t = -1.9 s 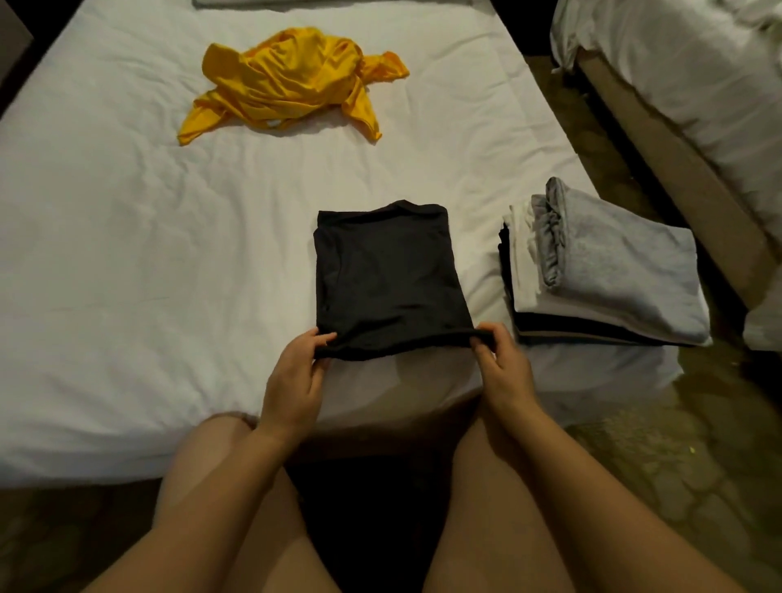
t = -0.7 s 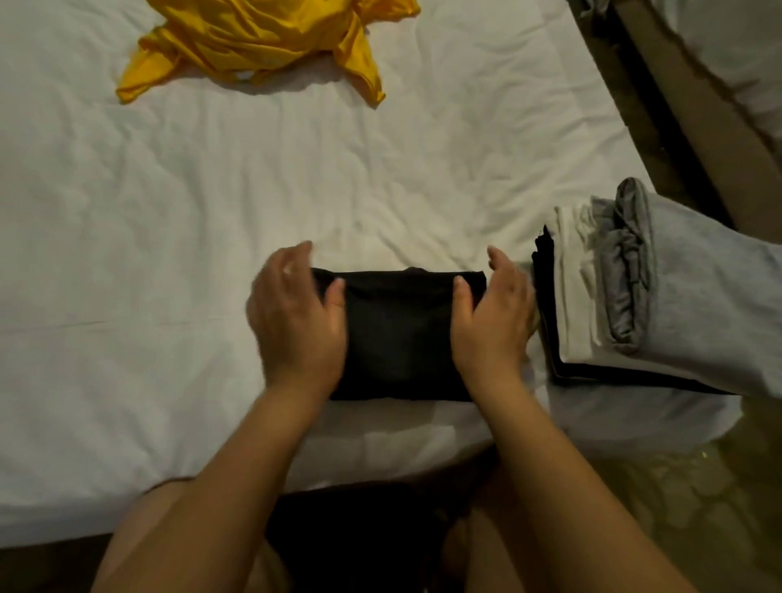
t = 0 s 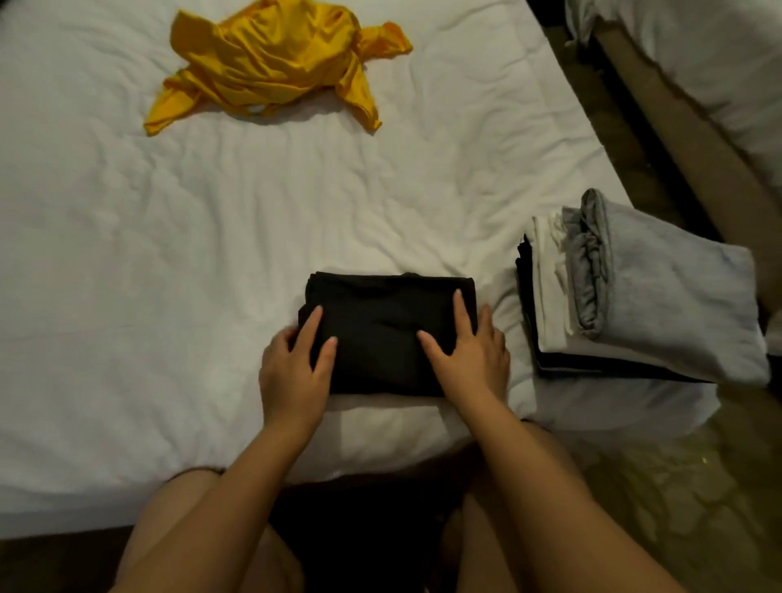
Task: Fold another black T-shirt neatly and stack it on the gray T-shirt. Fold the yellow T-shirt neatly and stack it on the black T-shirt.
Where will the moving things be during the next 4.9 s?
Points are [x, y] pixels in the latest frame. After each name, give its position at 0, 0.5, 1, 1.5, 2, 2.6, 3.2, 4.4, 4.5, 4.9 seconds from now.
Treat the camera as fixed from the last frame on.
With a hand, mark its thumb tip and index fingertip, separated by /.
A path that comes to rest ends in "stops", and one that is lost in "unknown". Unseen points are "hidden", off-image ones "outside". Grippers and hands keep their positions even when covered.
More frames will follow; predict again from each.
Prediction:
black T-shirt: [389, 334] [428, 314] [749, 272] [666, 275] [622, 284] [695, 301] stops
yellow T-shirt with chest print: [271, 59] [271, 59] [271, 59] [271, 59] [271, 59] [271, 59] [271, 59] [266, 58] [274, 57] [273, 76]
left hand: [329, 333]/[312, 302] [367, 327]/[339, 259] [718, 270]/[678, 178] [629, 252]/[609, 192] [611, 271]/[604, 224] [658, 317]/[634, 236] [326, 313]/[312, 249] [293, 159]/[279, 128] [298, 171]/[287, 140] [346, 247]/[329, 209]
right hand: [423, 328]/[458, 286] [477, 318]/[507, 241] outside [727, 286]/[749, 230] [622, 267]/[627, 228] [692, 280]/[702, 227] [435, 283]/[432, 237] [360, 130]/[353, 124] [358, 150]/[350, 147] [344, 224]/[339, 225]

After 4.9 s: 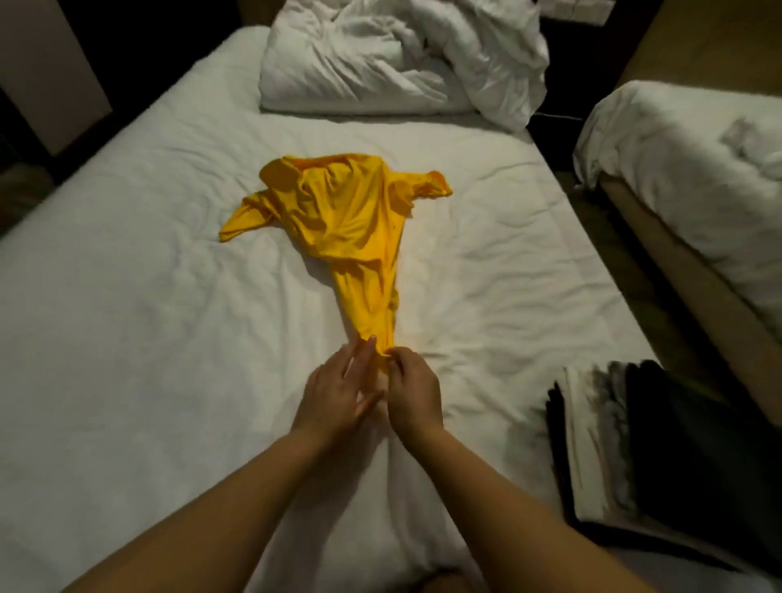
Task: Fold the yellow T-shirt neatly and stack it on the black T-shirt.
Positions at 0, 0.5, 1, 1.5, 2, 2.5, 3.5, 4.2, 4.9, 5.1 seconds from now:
yellow T-shirt with chest print: [345, 220] [343, 321] [470, 493] [427, 485] [390, 430] [511, 366] [429, 336] [379, 215] hidden [510, 296]
left hand: [391, 378]/[376, 335] [473, 452]/[457, 330] [673, 575]/[599, 503] unknown
right hand: [389, 352]/[382, 350] [534, 422]/[508, 405] outside/[610, 496] unknown

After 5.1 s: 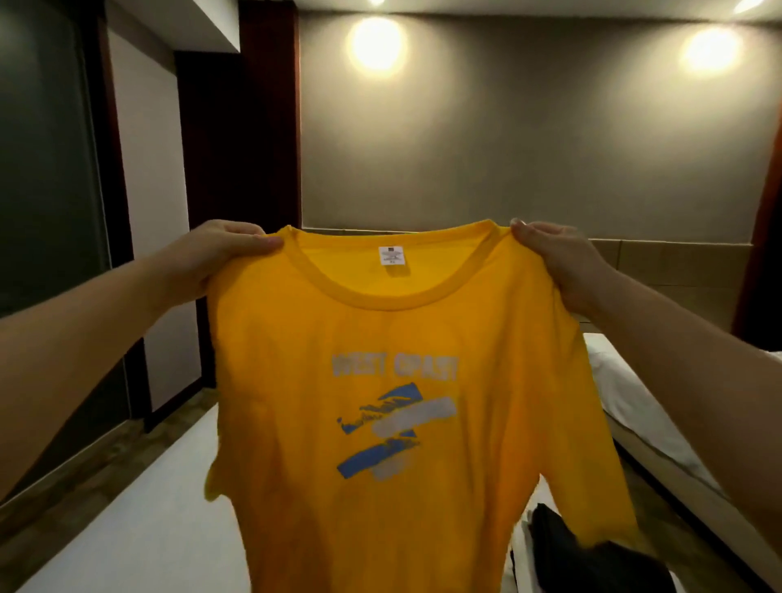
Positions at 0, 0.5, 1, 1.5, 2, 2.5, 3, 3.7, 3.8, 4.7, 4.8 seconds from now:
yellow T-shirt with chest print: [389, 422] outside outside [354, 579] [367, 401] [398, 362] [438, 381] [427, 409] [420, 394] [408, 404] [401, 403]
left hand: [286, 246]/[286, 252] [375, 408]/[385, 424] [369, 450]/[378, 471] [365, 412]/[380, 427] [371, 265]/[372, 258] [366, 301]/[367, 295] [364, 338]/[369, 347] [321, 287]/[320, 313] [319, 277]/[325, 301] [301, 313]/[302, 305] [296, 314]/[297, 307]
right hand: [510, 218]/[501, 227] [393, 409]/[382, 416] [385, 451]/[374, 455] [381, 428]/[381, 419] [369, 245]/[369, 258] [394, 173]/[403, 191] [456, 219]/[461, 227] [464, 239]/[464, 251] [477, 215]/[480, 224] [463, 274]/[459, 278] [455, 277]/[455, 275]

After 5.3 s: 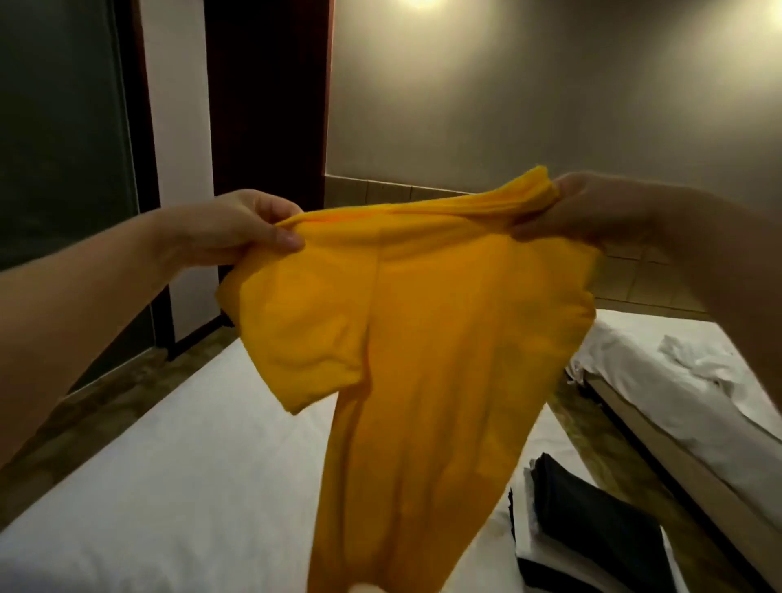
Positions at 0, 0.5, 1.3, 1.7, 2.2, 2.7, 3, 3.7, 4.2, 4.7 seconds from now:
yellow T-shirt with chest print: [428, 361] [408, 334] [405, 489] outside outside outside outside outside outside outside
left hand: [290, 255]/[315, 248] [339, 239]/[337, 238] [293, 486]/[298, 487] outside outside outside outside outside outside outside
right hand: [504, 244]/[496, 226] [461, 216]/[461, 221] [462, 499]/[471, 492] outside outside outside outside outside outside outside

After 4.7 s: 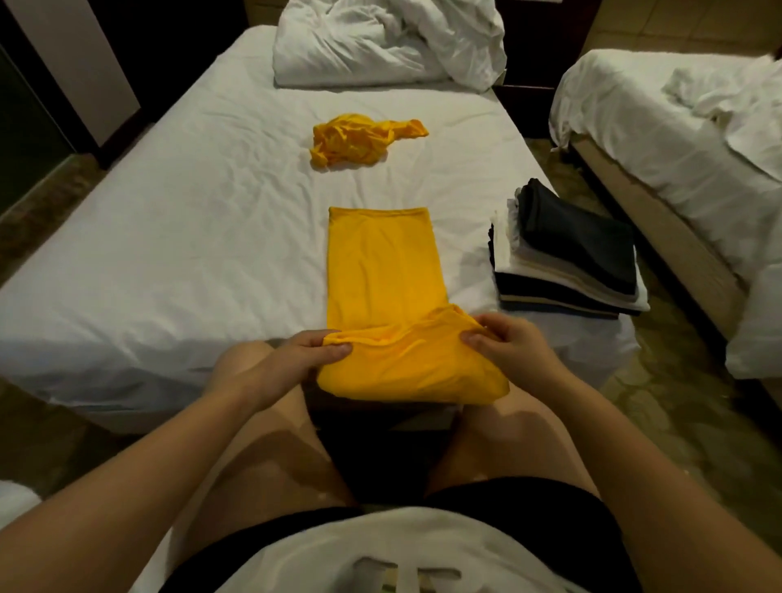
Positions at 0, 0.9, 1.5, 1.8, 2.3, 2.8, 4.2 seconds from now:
yellow T-shirt with chest print: [393, 312] [388, 284] [384, 278] [383, 275] [385, 277] [386, 268] [379, 305]
left hand: [362, 358]/[369, 343] [341, 236]/[347, 241] [359, 274]/[337, 280] [352, 308]/[327, 297] [332, 328]/[329, 328] [335, 330]/[340, 307] [323, 266]/[323, 275]
right hand: [457, 331]/[454, 326] [421, 214]/[427, 207] [421, 279]/[440, 268] [432, 319]/[450, 299] [450, 335]/[447, 337] [449, 328]/[445, 308] [425, 256]/[432, 275]

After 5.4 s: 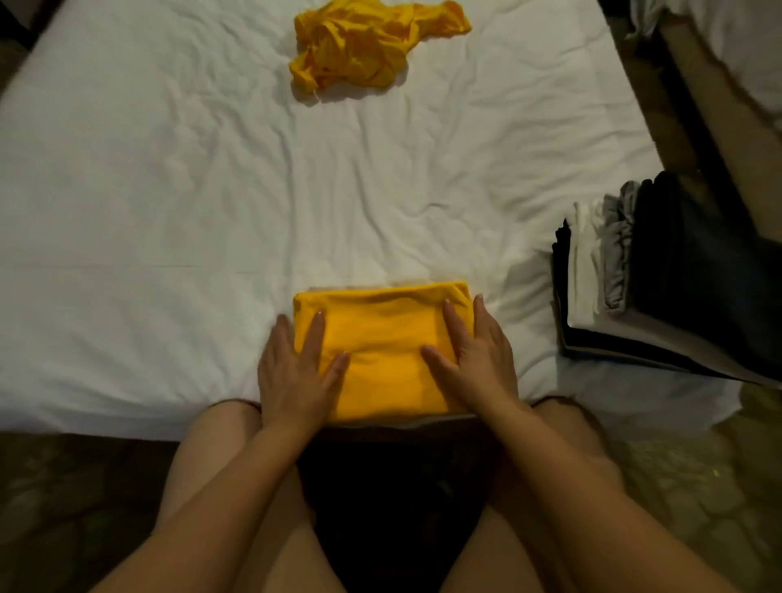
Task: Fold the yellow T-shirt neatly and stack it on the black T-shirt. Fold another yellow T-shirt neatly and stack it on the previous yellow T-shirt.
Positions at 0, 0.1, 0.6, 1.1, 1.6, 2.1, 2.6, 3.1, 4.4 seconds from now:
yellow T-shirt with chest print: [384, 352] [384, 353] [419, 362] outside outside [717, 267] outside outside hidden
crumpled yellow T-shirt: [354, 45] [354, 45] [354, 45] [354, 45] [354, 45] [354, 45] [354, 45] [354, 45] [351, 28]
left hand: [350, 346]/[321, 319] [355, 352]/[316, 313] [373, 372]/[332, 283] [751, 260]/[717, 98] [726, 249]/[718, 149] [674, 241]/[658, 204] [750, 230]/[745, 163] [536, 233]/[534, 120] [316, 50]/[292, 16]
right hand: [425, 345]/[448, 295] [418, 343]/[445, 295] [471, 343]/[491, 271] outside [764, 266]/outside [685, 244]/[683, 209] [739, 235]/[759, 184] [618, 230]/[661, 131] [341, 49]/outside

